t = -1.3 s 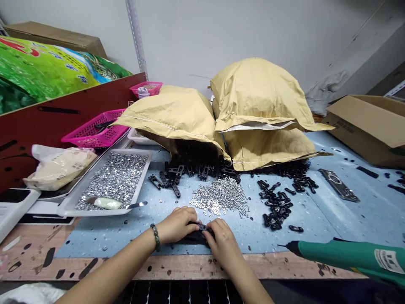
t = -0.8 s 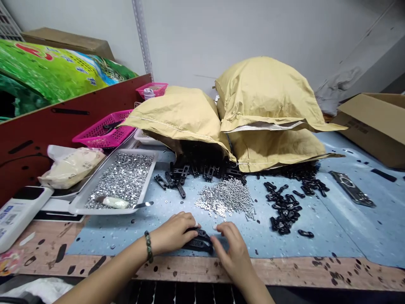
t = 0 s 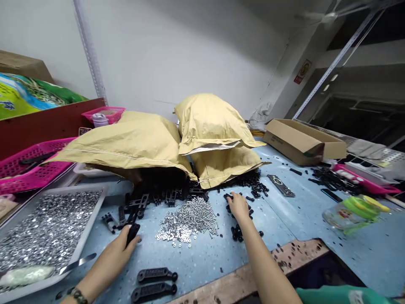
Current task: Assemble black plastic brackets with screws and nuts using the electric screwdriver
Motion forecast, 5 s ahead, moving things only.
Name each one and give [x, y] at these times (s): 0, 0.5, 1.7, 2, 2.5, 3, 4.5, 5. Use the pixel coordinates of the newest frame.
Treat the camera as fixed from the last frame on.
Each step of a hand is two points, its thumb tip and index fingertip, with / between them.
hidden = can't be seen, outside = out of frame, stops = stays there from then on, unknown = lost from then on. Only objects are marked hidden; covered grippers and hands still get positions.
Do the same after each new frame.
black plastic bracket: [132, 234] [169, 220] [165, 259] [158, 263] [156, 270] stops
black plastic bracket: hidden hidden hidden hidden [160, 211] [166, 222] [163, 255] [162, 261]
small black plastic link: [228, 197] [203, 205] [172, 258] [170, 269] stops
small black plastic link: hidden hidden hidden hidden hidden [223, 197] [169, 256] [177, 264]
left hand: [138, 234]/[135, 229] [175, 222]/[173, 222] [169, 254]/[176, 254] [160, 257]/[167, 259] [138, 230]/[141, 218] [170, 226]/[173, 218] [166, 257]/[170, 261] [155, 234]/[156, 233]
right hand: [228, 195]/[230, 193] [206, 207]/[201, 204] [182, 260]/[174, 259] [172, 242]/[168, 241] [164, 213]/[159, 210] [221, 196]/[218, 192] [171, 233]/[169, 227] [205, 205]/[199, 204]

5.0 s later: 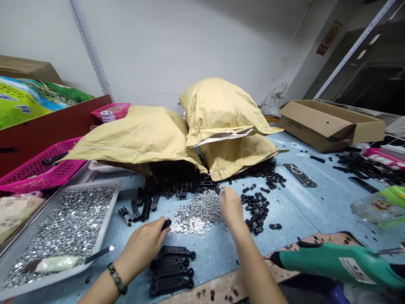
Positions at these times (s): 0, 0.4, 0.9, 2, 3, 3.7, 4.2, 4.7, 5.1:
black plastic bracket: [170, 263] [170, 263] [170, 263] [170, 263] [163, 269] [163, 269] [171, 270] stops
black plastic bracket: [175, 252] [175, 252] [175, 252] [175, 252] [170, 257] [169, 259] [175, 262] stops
black plastic bracket: [164, 225] [170, 219] [176, 236] [142, 240] [153, 241] [158, 244] [165, 252] [174, 252] [174, 252]
small black plastic link: [221, 191] [222, 198] [186, 227] [158, 228] [169, 235] [174, 240] [185, 251] stops
left hand: [167, 227]/[168, 226] [178, 219]/[180, 219] [188, 237]/[188, 231] [150, 239]/[154, 233] [156, 236]/[164, 234] [160, 240]/[169, 237] [167, 243]/[177, 237] [189, 215]/[196, 211] [210, 198]/[208, 194]
right hand: [216, 198]/[210, 196] [221, 201]/[216, 199] [187, 224]/[182, 226] [180, 233]/[175, 235] [179, 267]/[171, 260] [178, 300]/[172, 258] [197, 293]/[184, 287] [226, 237]/[216, 226] [213, 201]/[211, 202]

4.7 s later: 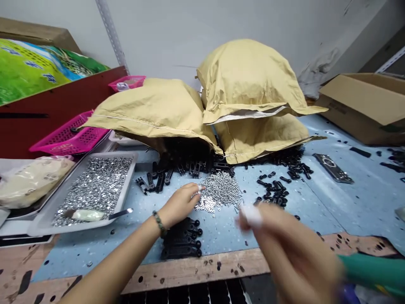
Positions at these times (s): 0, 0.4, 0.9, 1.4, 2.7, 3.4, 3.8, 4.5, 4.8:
black plastic bracket: [186, 223] [186, 223] [186, 223] [173, 226] hidden [181, 223] [181, 223] [181, 223] [185, 224]
left hand: [201, 192]/[208, 189] [223, 179]/[221, 175] [196, 192]/[198, 191] [182, 231]/[181, 238] [216, 186]/[216, 183] [197, 182]/[202, 180] [173, 233]/[174, 236] [180, 246]/[186, 229] [178, 252]/[180, 218]
right hand: [241, 218]/[229, 206] [226, 182]/[223, 183] [203, 209]/[201, 210] [191, 222]/[188, 224] [194, 230]/[184, 232] [218, 193]/[215, 188] [216, 207]/[212, 208] [201, 247]/[198, 247] [190, 251]/[188, 258]

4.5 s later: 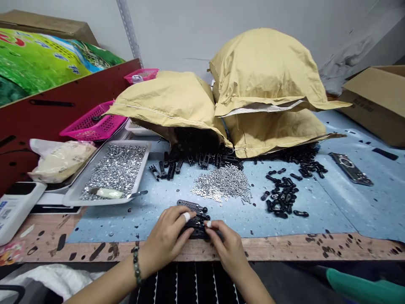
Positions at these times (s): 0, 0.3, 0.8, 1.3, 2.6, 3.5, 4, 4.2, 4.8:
green electric screwdriver: [367, 289] [365, 280] [362, 267] [359, 255] [240, 195] [250, 200] [244, 202] [243, 199] [237, 211]
black plastic bracket: [195, 235] [187, 233] [187, 233] [192, 235] stops
black plastic bracket: [192, 206] [194, 209] [192, 209] [194, 210] [189, 210] [188, 210] [187, 211] [186, 210] [183, 211]
left hand: [191, 227]/[196, 212] [188, 233]/[190, 203] [186, 233]/[190, 204] [193, 234]/[191, 201] stops
right hand: [210, 230]/[207, 229] [199, 232]/[197, 238] [201, 236]/[199, 231] [333, 235]/[352, 217] [210, 191]/[209, 187] [219, 197]/[213, 192] [212, 201]/[208, 195] [212, 203]/[207, 197] [203, 209]/[198, 204]

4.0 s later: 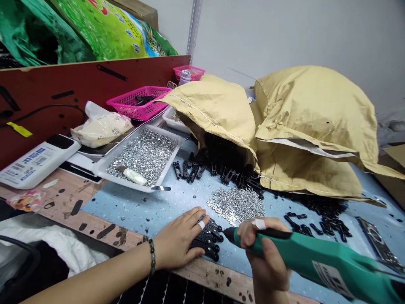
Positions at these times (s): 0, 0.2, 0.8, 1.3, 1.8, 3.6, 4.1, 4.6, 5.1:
green electric screwdriver: [307, 255] [306, 251] [308, 263] [319, 271] hidden hidden hidden hidden hidden
black plastic bracket: [205, 250] [205, 249] [205, 249] [205, 249] [203, 251] hidden [199, 243] stops
black plastic bracket: [206, 244] [206, 243] [206, 243] [207, 243] [205, 245] hidden [201, 233] stops
black plastic bracket: [206, 238] [206, 237] [206, 237] [206, 236] [205, 239] hidden [201, 226] stops
black plastic bracket: [211, 234] [211, 232] [210, 232] [210, 231] [209, 233] hidden hidden [209, 223] [209, 223]
black plastic bracket: [212, 225] [212, 225] [212, 224] [212, 224] [211, 225] hidden [206, 214] stops
right hand: [262, 235]/[256, 225] [260, 237]/[253, 227] [258, 244]/[249, 234] [261, 254]/[251, 240] unknown

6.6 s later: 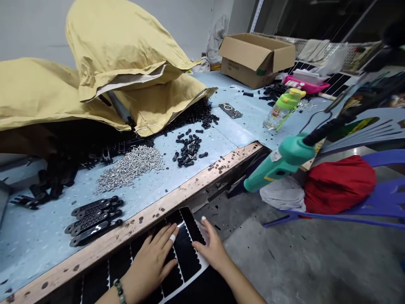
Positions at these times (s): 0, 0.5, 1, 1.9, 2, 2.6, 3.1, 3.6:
black adhesive pad strip: [192, 226] [192, 229] [187, 230] [192, 219] [196, 215] [202, 226] [188, 230] [186, 227]
left hand: [174, 255]/[182, 229] [181, 245]/[185, 216] [181, 249]/[184, 216] [185, 253]/[188, 213] [184, 254]/[187, 212] [183, 232]/[189, 226] [182, 230]/[184, 241] [183, 233]/[183, 244]
right hand: [196, 243]/[202, 218] [186, 235]/[192, 218] [185, 231]/[188, 223] [191, 217]/[192, 224] [196, 213]/[198, 222] [205, 210]/[208, 222] [191, 219]/[194, 230] [188, 220]/[191, 230]

